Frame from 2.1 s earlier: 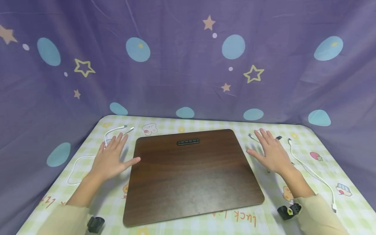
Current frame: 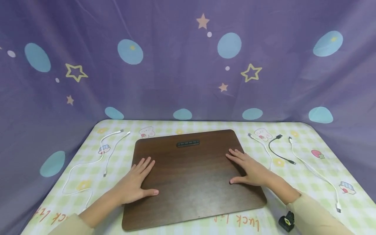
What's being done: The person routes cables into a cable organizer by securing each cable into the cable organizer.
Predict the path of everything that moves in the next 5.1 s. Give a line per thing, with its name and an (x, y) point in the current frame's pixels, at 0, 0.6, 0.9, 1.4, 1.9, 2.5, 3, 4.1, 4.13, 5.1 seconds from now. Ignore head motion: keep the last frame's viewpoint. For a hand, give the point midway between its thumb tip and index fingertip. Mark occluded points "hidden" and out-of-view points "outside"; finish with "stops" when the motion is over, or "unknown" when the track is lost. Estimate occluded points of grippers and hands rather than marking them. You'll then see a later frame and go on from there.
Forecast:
left hand: (153, 175) (152, 175) (152, 174) (154, 168) (155, 167) unknown

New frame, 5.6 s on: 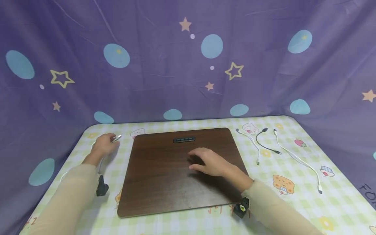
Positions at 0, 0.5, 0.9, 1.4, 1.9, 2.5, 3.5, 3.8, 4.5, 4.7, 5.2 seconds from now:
short white USB cable: (117, 138) (118, 137) (118, 137) (118, 137) (116, 137) (119, 161) (143, 153) (149, 149) (165, 148) (170, 148) (176, 149)
left hand: (112, 138) (112, 139) (112, 139) (112, 138) (112, 136) (117, 136) (137, 128) (143, 127) (156, 127) (159, 128) (167, 128)
right hand: (185, 161) (178, 157) (168, 156) (156, 157) (143, 158) (132, 162) (137, 167) (144, 164) (162, 161) (166, 161) (173, 161)

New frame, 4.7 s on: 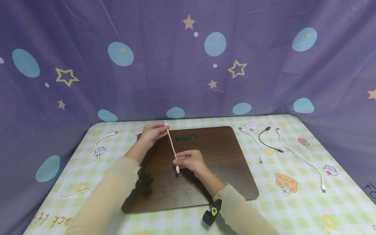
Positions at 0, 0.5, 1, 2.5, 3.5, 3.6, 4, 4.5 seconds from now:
short white USB cable: (173, 146) (179, 147) (181, 147) (181, 150) stops
left hand: (162, 126) (170, 126) (174, 128) (175, 131) stops
right hand: (169, 159) (176, 159) (178, 160) (178, 162) stops

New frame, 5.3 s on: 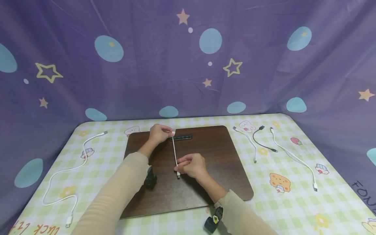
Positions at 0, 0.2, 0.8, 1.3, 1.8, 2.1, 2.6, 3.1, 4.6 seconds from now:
long white USB cable: (55, 174) (55, 174) (55, 174) (55, 174) (55, 174) (55, 174) (55, 174) (55, 174) (102, 141)
left hand: (169, 132) (169, 132) (168, 132) (167, 132) (159, 133) (150, 133) (135, 134) (117, 136) (94, 142)
right hand: (171, 166) (171, 165) (171, 166) (174, 169) (192, 165) (201, 165) (210, 167) (215, 171) (215, 172)

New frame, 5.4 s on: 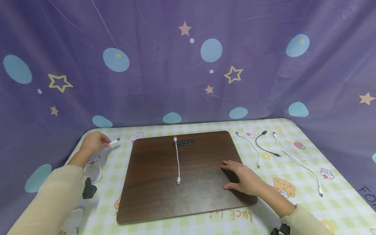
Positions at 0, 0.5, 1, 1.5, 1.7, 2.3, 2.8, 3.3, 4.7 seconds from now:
long white USB cable: (99, 179) (103, 177) (111, 174) (121, 172) (122, 169) (134, 169) (150, 167) (163, 167) (176, 189)
left hand: (105, 144) (112, 137) (122, 133) (134, 132) (138, 131) (152, 128) (163, 125) (171, 123) (176, 133)
right hand: (218, 177) (218, 177) (214, 176) (198, 170) (190, 169) (172, 172) (166, 166) (180, 156) (183, 167)

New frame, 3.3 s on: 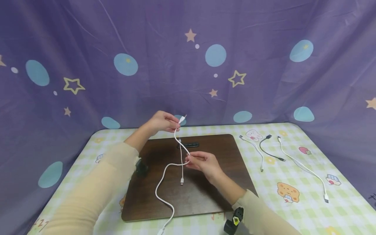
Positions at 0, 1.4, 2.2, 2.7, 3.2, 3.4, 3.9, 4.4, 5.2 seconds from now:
long white USB cable: (167, 166) (179, 189) (179, 190) (179, 191) (182, 192) (182, 192) (182, 189) stops
left hand: (176, 124) (180, 134) (181, 137) (182, 139) (183, 139) (182, 138) (179, 134) (177, 136) (175, 142)
right hand: (183, 157) (186, 168) (185, 171) (185, 171) (185, 171) (186, 171) (191, 167) (207, 159) (233, 144)

